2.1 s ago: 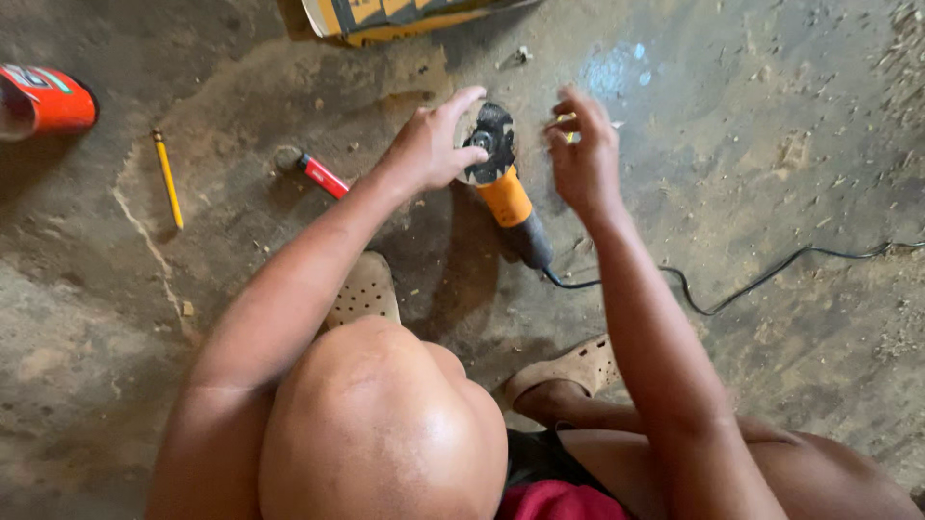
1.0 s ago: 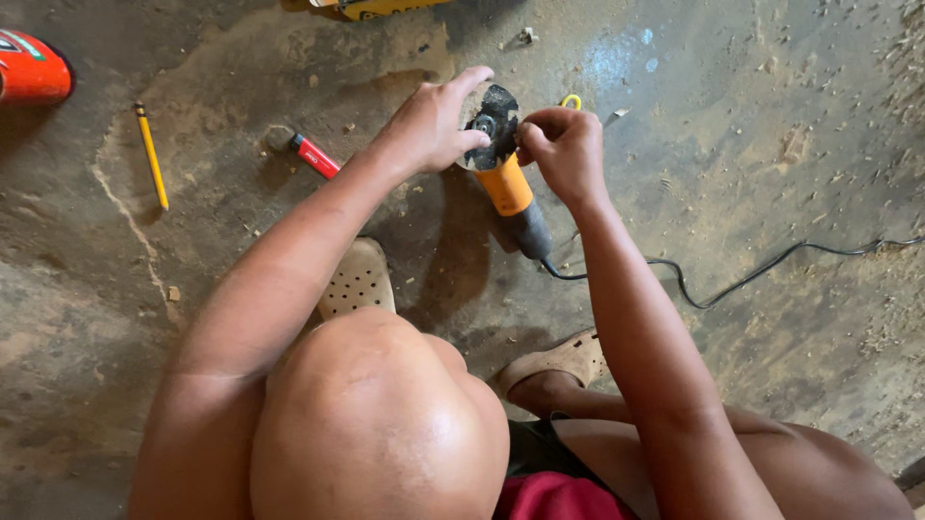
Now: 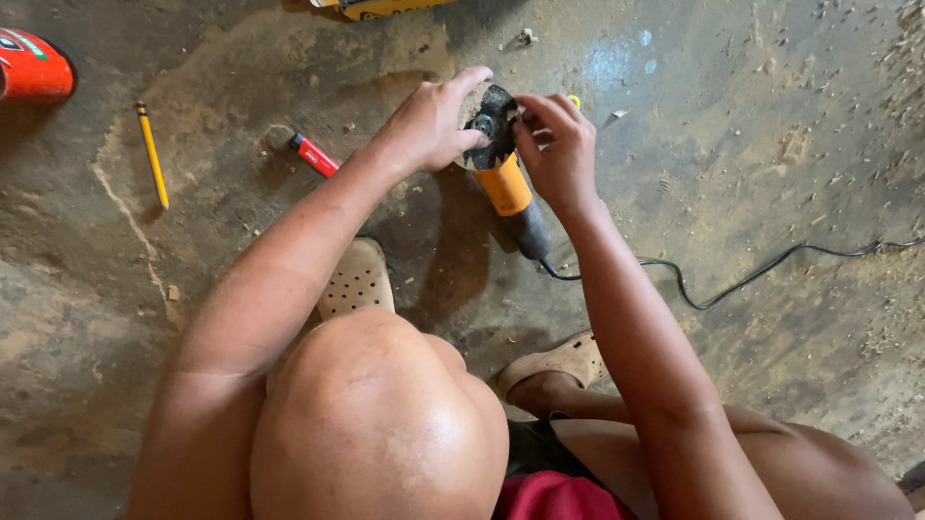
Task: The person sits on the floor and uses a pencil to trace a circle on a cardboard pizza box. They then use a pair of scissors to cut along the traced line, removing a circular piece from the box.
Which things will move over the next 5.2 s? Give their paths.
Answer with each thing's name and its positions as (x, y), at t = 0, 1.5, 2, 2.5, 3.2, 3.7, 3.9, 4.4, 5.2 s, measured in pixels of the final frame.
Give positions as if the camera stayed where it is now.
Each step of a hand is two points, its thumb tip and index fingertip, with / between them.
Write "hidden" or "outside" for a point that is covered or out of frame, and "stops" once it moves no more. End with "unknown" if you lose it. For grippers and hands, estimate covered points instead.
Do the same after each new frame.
yellow-handled scissors: (575, 107) hidden (564, 149) (545, 115) (532, 94) (540, 123) (535, 98) (540, 120) (542, 132)
left hand: (486, 143)/(485, 66) (492, 143)/(488, 64) (482, 131)/(474, 88) (486, 144)/(470, 81) (484, 152)/(474, 88) stops
right hand: (522, 124)/(520, 103) (540, 116)/(549, 114) (550, 140)/(562, 140) (539, 121)/(534, 120) (526, 107)/(532, 106) (530, 124)/(536, 123) (531, 115)/(540, 114) (530, 120)/(536, 121) (535, 132)/(540, 131)

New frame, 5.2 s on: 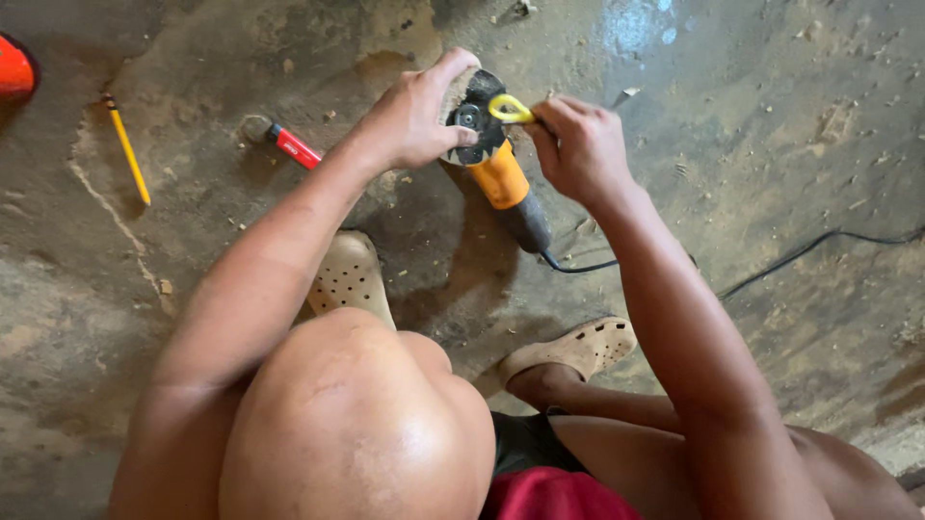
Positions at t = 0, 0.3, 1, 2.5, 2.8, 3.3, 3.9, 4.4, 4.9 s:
yellow-handled scissors: (536, 118) (535, 125) (564, 143) (593, 161) (559, 143) (559, 149) (512, 112) (501, 102) (500, 104)
left hand: (474, 138)/(471, 65) (473, 139)/(471, 66) (477, 141)/(470, 36) (453, 111)/(443, 82) (445, 115)/(450, 86) (442, 90)/(439, 72) (453, 88)/(453, 77) (455, 89)/(455, 62) (449, 91)/(452, 64)
right hand: (531, 116)/(537, 115) (527, 122)/(534, 123) (542, 130)/(561, 106) (514, 113)/(516, 120) (547, 145)/(554, 130) (554, 154)/(567, 145) (513, 114)/(526, 94) (491, 101)/(513, 91) (501, 108)/(516, 94)

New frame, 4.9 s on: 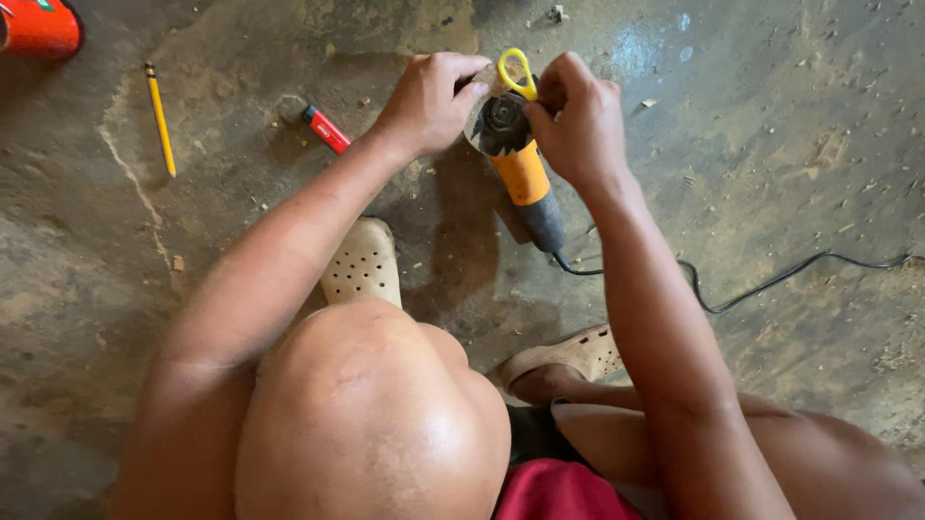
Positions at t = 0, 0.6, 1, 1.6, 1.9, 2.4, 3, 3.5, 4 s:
yellow-handled scissors: (533, 98) (583, 115) (654, 100) (661, 89) (637, 101) (572, 134) stops
crumpled tan sandpaper scrap: hidden hidden hidden hidden hidden hidden (502, 57) (510, 49) (509, 15)
left hand: (485, 84)/(489, 60) (513, 92)/(502, 72) (500, 69)/(492, 69) (510, 62)/(500, 51) (473, 69)/(467, 47) (487, 83)/(476, 59) (501, 92)/(498, 54) (493, 71)/(502, 54) (500, 11)/(498, 8)
right hand: (531, 104)/(548, 91) (573, 112)/(581, 99) (557, 94)/(575, 78) (545, 84)/(565, 57) (523, 98)/(507, 68) (519, 95)/(514, 81) (517, 88)/(510, 69) (521, 71)/(511, 54) (530, 4)/(525, 0)

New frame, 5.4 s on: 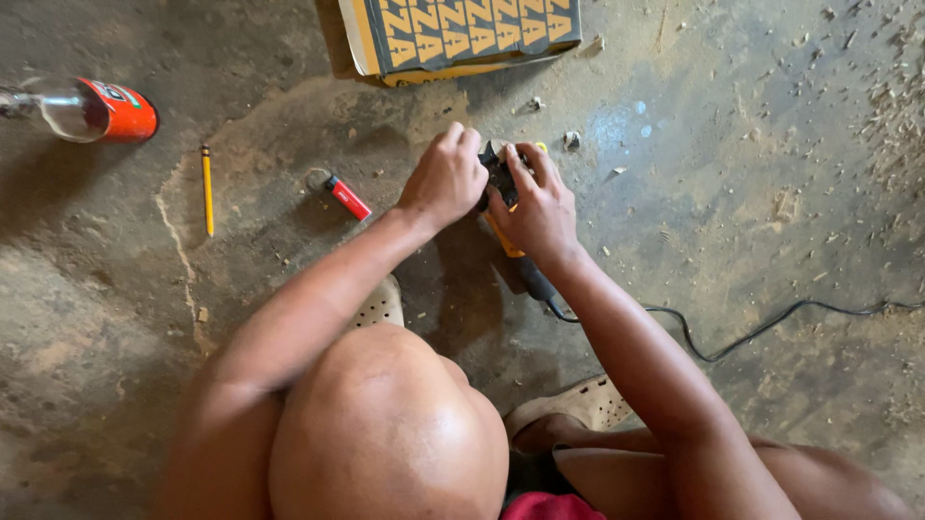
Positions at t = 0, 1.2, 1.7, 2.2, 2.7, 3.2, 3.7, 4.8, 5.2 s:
left hand: (476, 151)/(476, 147) (451, 155)/(442, 170) (448, 159)/(436, 161) (472, 171)/(457, 165) (471, 175)/(456, 169) (466, 169)/(449, 164) (456, 168)/(438, 160) (474, 171)/(456, 166) (475, 168)/(457, 163)
right hand: (494, 192)/(508, 147) (489, 193)/(511, 153) (517, 173)/(521, 152) (507, 169)/(506, 158) (516, 166)/(509, 157) (509, 179)/(512, 171) (500, 173)/(508, 161) (512, 144)/(516, 139) (558, 109)/(573, 103)

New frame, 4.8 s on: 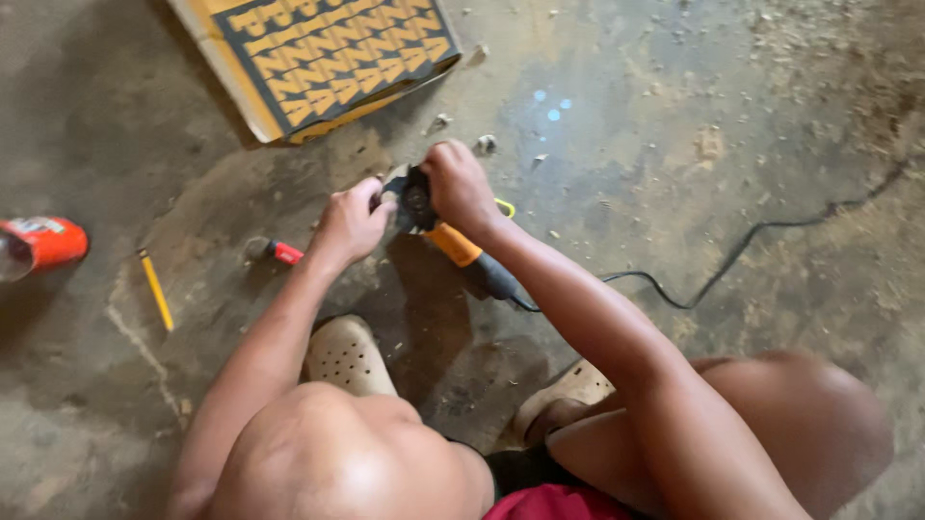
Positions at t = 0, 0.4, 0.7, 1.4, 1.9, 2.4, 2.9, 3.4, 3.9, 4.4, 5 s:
crumpled dark sandpaper scrap: hidden hidden (432, 170) (514, 85) (509, 77) (503, 69) stops
left hand: (398, 197)/(382, 197) (398, 194)/(381, 194) (411, 179)/(392, 176) (412, 182)/(393, 183) (400, 155)/(394, 150) (409, 194)/(396, 179) (411, 189)/(402, 170) (414, 191)/(404, 168) (413, 198)/(396, 174) (413, 200)/(398, 171) (411, 193)/(415, 157)
right hand: (423, 163)/(425, 158) (452, 120)/(464, 111) (419, 181)/(416, 162) (510, 74)/(498, 65) (427, 181)/(420, 159) (425, 167)/(420, 159) (432, 177)/(430, 171) (433, 175)/(433, 161) (433, 180)/(425, 165) (428, 161)/(424, 155) (422, 179)/(430, 166)

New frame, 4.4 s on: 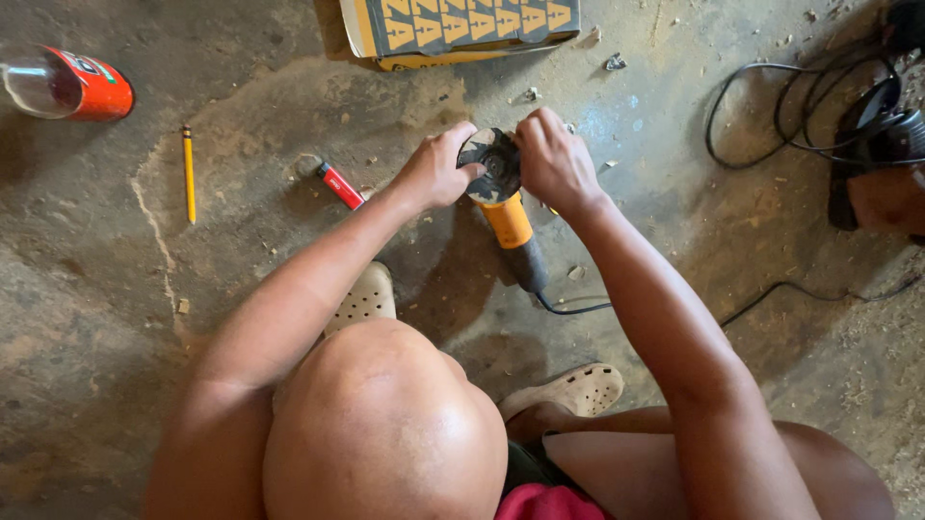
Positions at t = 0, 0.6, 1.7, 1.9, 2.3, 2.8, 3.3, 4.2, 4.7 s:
yellow-handled scissors: (545, 199) (545, 199) (545, 199) (545, 199) (545, 199) (545, 199) hidden hidden (545, 169)
left hand: (484, 168)/(478, 133) (486, 160)/(500, 124) (481, 152)/(488, 122) (477, 155)/(481, 128) (475, 159)/(470, 142) (476, 160)/(474, 147) (472, 160)/(481, 143) (464, 177)/(458, 166) (467, 173)/(452, 190)
right hand: (519, 133)/(519, 126) (507, 150)/(519, 139) (513, 171)/(518, 140) (519, 161)/(518, 147) (488, 142)/(492, 116) (495, 134)/(498, 125) (488, 133)/(493, 126) (524, 135)/(525, 132) (535, 168)/(520, 183)

